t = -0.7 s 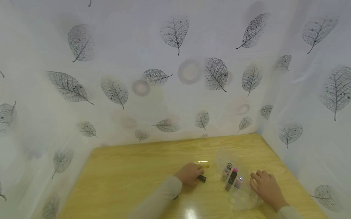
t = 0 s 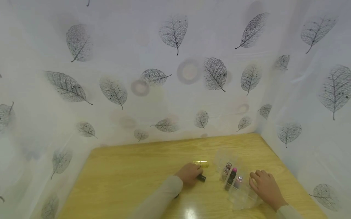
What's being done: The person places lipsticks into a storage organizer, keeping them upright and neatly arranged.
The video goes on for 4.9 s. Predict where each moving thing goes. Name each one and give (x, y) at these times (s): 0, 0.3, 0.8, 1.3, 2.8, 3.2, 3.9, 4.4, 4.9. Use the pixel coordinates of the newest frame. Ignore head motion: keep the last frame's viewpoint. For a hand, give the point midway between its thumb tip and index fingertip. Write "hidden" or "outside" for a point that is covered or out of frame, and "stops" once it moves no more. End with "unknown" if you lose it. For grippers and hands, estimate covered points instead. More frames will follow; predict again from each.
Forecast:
dark cylindrical lipstick: (201, 178) (201, 178) (203, 172) (203, 170) (205, 169) (210, 171) (212, 172) (216, 169) (215, 168)
left hand: (197, 178) (198, 178) (202, 174) (203, 171) (208, 171) (211, 173) (212, 172) (218, 170) (218, 168)
right hand: (251, 180) (251, 180) (251, 180) (251, 180) (246, 172) (218, 168) (217, 174) (216, 177) (239, 171)

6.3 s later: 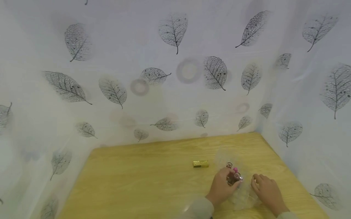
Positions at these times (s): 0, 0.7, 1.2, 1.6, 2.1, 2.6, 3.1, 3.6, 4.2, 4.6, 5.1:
dark cylindrical lipstick: (236, 178) (240, 182) (238, 184) (237, 185) stops
left hand: (239, 179) (243, 183) (240, 184) (238, 185) (239, 184) (232, 177) (214, 168) (206, 164) (205, 164) stops

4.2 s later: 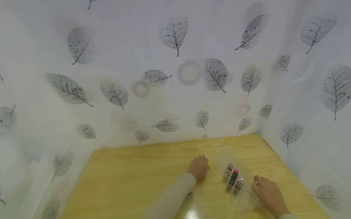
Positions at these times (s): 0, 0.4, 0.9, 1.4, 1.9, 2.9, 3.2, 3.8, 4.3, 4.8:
gold square lipstick: (208, 166) (207, 166) (207, 163) (206, 161) (205, 161) (211, 166) (214, 170) (215, 173) (217, 170) (219, 169)
left hand: (206, 165) (204, 165) (204, 164) (205, 160) (205, 160) (214, 166) (217, 169) (219, 173) (218, 173) (216, 169)
right hand: (255, 185) (255, 184) (255, 185) (255, 184) (255, 183) (253, 177) (238, 167) (221, 173) (225, 168) (226, 171)

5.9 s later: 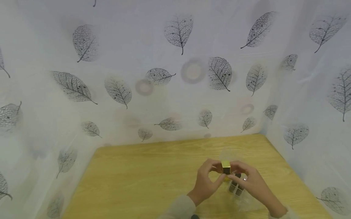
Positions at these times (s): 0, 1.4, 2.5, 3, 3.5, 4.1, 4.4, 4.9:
gold square lipstick: (226, 170) (240, 182) (241, 186) (240, 187) (238, 185) (242, 187) stops
left hand: (224, 169) (240, 185) (241, 188) (240, 189) (237, 187) (242, 189) stops
right hand: (228, 172) (255, 181) stops

